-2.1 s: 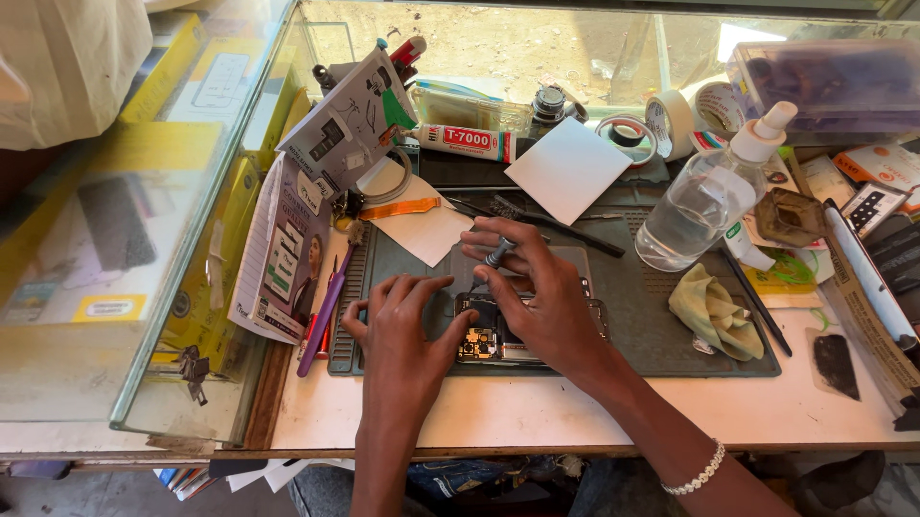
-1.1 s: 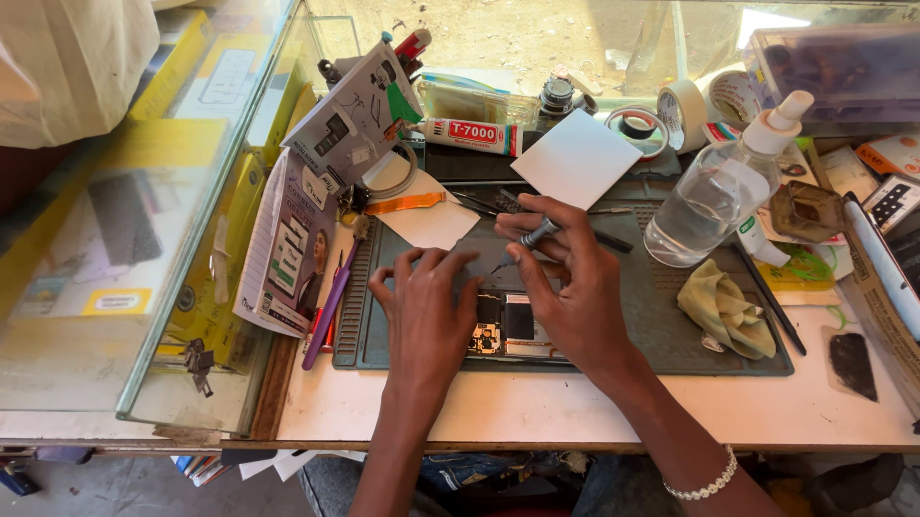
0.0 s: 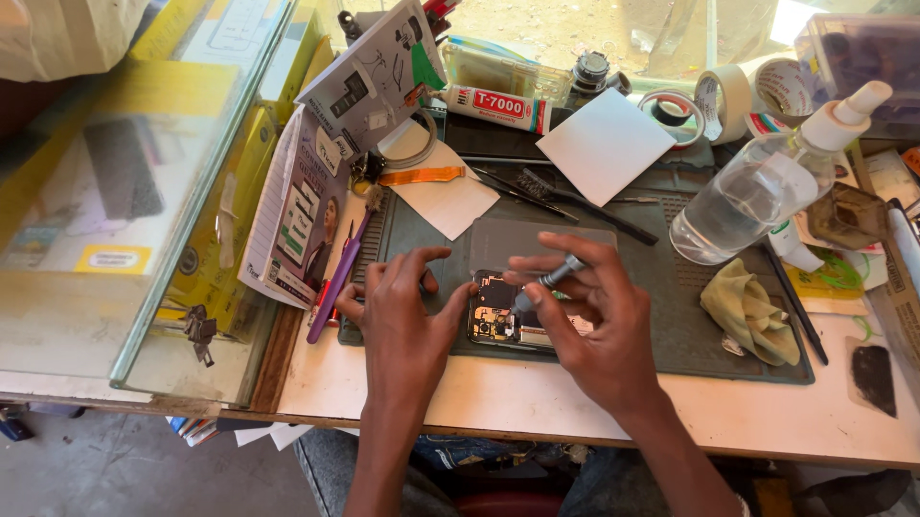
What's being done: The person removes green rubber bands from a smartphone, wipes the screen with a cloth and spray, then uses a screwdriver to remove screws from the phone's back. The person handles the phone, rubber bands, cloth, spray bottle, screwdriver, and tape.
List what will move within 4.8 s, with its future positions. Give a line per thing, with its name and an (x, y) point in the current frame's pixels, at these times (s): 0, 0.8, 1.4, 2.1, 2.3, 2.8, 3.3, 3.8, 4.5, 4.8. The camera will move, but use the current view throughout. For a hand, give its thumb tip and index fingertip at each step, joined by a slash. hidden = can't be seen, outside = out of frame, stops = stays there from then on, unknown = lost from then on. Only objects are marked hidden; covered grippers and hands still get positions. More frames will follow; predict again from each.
grey precision screwdriver: (543, 284) (495, 331) (521, 304) (516, 306) (513, 301) (512, 303) (512, 304) (509, 312) (577, 277) (598, 277)
left hand: (471, 290)/(446, 254) (464, 288)/(435, 242) (476, 295)/(437, 244) (471, 287)/(436, 243) (472, 277)/(433, 245) (469, 276)/(434, 240) (473, 274)/(435, 242) (477, 275)/(437, 245) (524, 319)/(512, 300) (526, 301)/(515, 289)
right hand: (529, 288)/(538, 236) (477, 341)/(461, 300) (500, 312)/(497, 267) (506, 315)/(498, 271) (494, 315)/(495, 263) (505, 319)/(491, 262) (512, 322)/(498, 261) (528, 322)/(498, 267) (574, 282)/(603, 217) (594, 282)/(630, 226)

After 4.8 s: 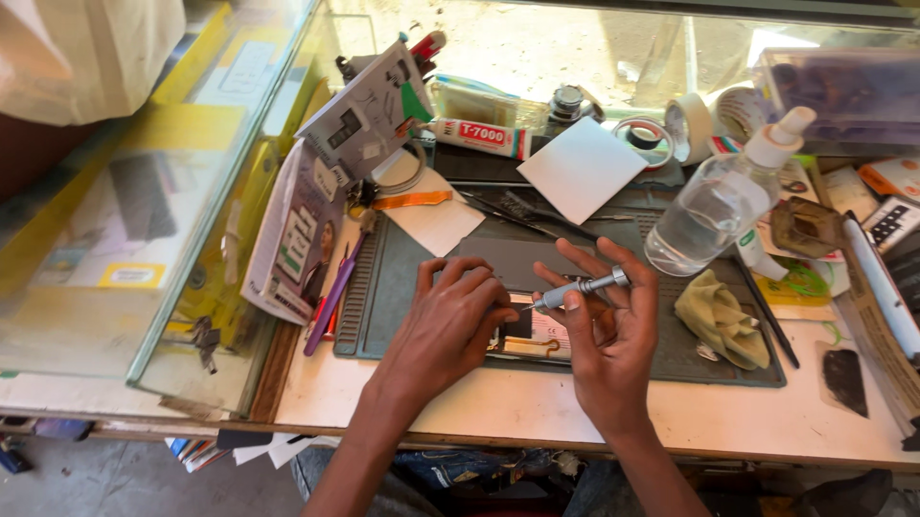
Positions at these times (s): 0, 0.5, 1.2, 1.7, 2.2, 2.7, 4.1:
grey precision screwdriver: (575, 290) (545, 309) (517, 319) (513, 313) (522, 312) (520, 315) (527, 309)
left hand: (512, 315)/(501, 304) (449, 259)/(458, 233) (471, 316)/(455, 281) (466, 309)/(450, 278) stops
right hand: (572, 294)/(602, 242) (542, 312)/(557, 260) (508, 331)/(508, 281) (497, 328)/(491, 291) (526, 326)/(503, 284) (517, 323)/(506, 285) (518, 317)/(506, 264)

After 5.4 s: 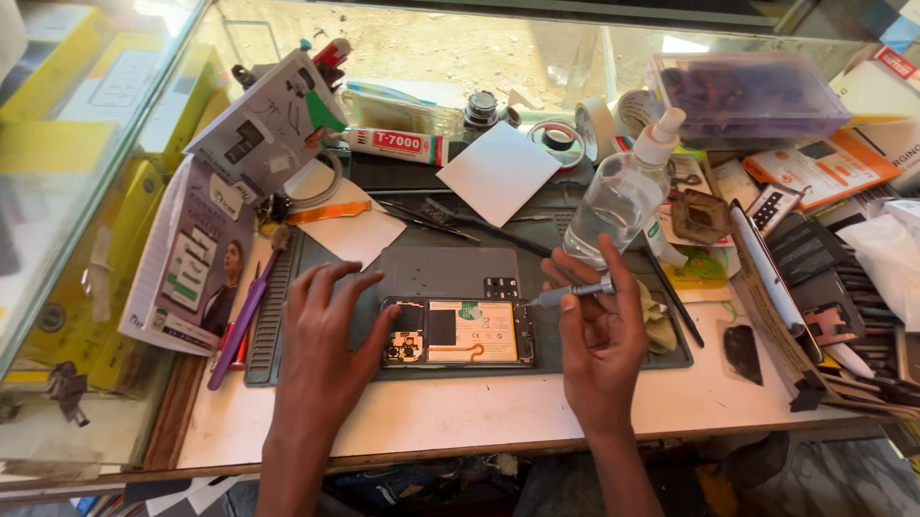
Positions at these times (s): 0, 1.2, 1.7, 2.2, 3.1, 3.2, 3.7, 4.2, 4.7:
grey precision screwdriver: (569, 293) (548, 276) (541, 272) (541, 275) (551, 269) (551, 272) (546, 277) (537, 281) (552, 291)
left hand: (392, 310)/(376, 270) (388, 310)/(365, 277) (401, 317)/(373, 278) (440, 385)/(415, 298) (440, 381)/(416, 294) (439, 380)/(414, 293) (440, 380)/(412, 291) (445, 356)/(424, 299) (413, 311)/(410, 300)
right hand: (567, 298)/(599, 240) (544, 278)/(544, 230) (524, 279)/(529, 227) (523, 281)/(523, 238) (544, 279)/(548, 220) (552, 291)/(548, 221) (554, 294)/(539, 228) (527, 284)/(547, 224) (541, 294)/(567, 242)

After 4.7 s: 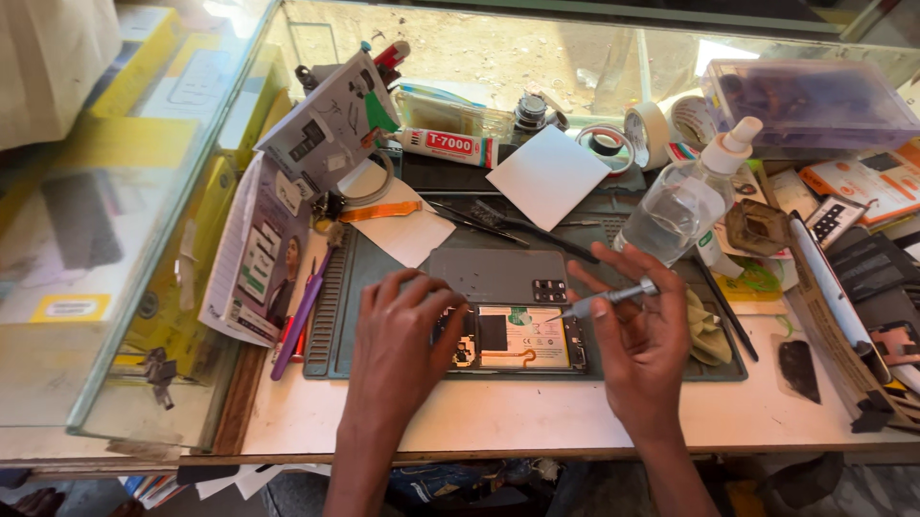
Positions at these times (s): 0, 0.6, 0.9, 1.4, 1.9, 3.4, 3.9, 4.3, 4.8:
grey precision screwdriver: (607, 299) (627, 319) (620, 316) (624, 302) (619, 298) (619, 300) (613, 304) (618, 299) (624, 305)
left hand: (460, 312)/(456, 301) (441, 307)/(431, 277) (437, 312)/(421, 280) (444, 320)/(428, 285) (443, 318)/(427, 283) (446, 320)/(426, 284) (446, 319)/(424, 283) (445, 319)/(426, 282) (451, 318)/(436, 284)
right hand: (595, 301)/(623, 250) (611, 323)/(631, 275) (602, 322)/(617, 273) (618, 307)/(623, 261) (611, 304)/(613, 255) (610, 304)/(612, 244) (607, 308)/(610, 251) (616, 313)/(614, 248) (615, 306)/(631, 246)

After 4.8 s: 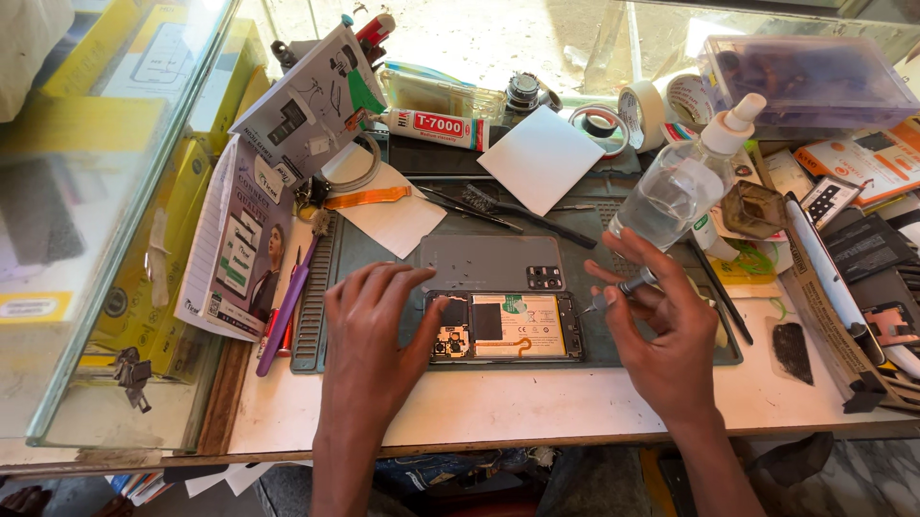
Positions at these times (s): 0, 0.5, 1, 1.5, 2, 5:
grey precision screwdriver: (620, 290) (537, 297) (647, 334) (632, 328) (627, 330) (623, 303)
left hand: (442, 306)/(426, 271) (476, 342)/(478, 325) (455, 286)/(464, 261) (443, 290)/(452, 240) (428, 285)/(424, 255) unknown
right hand: (610, 291)/(627, 229) (540, 293)/(557, 229) (644, 325)/(672, 275) (628, 328)/(654, 278) (622, 331)/(645, 284) (619, 316)/(629, 245)

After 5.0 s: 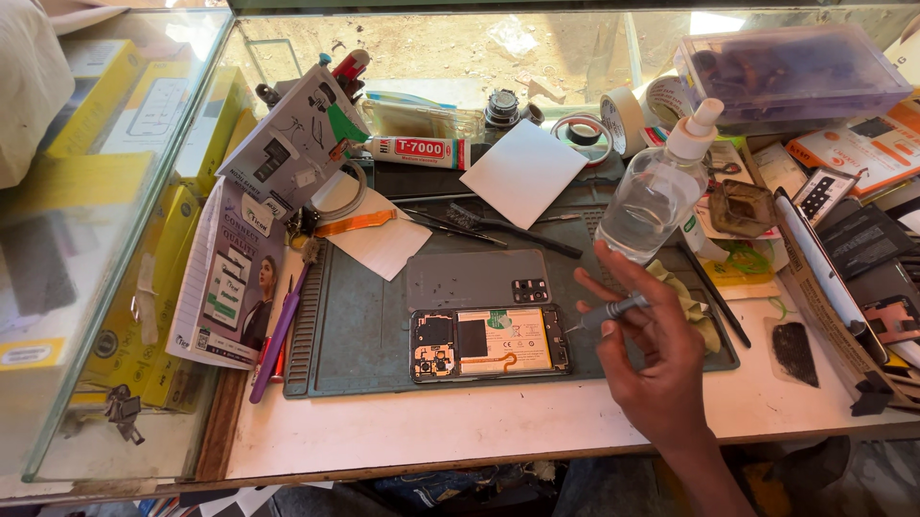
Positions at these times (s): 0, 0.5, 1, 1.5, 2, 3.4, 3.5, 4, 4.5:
grey precision screwdriver: (608, 312) (601, 321) (605, 323) (606, 326) (592, 335) (626, 367) (622, 368) (591, 355) (597, 345)
right hand: (606, 325)/(608, 254) (598, 340)/(591, 271) (606, 338)/(603, 274) (606, 338)/(605, 277) (590, 344)/(608, 288) (624, 375)/(644, 326) (616, 373)/(635, 323) (580, 367)/(561, 317) (593, 358)/(580, 304)

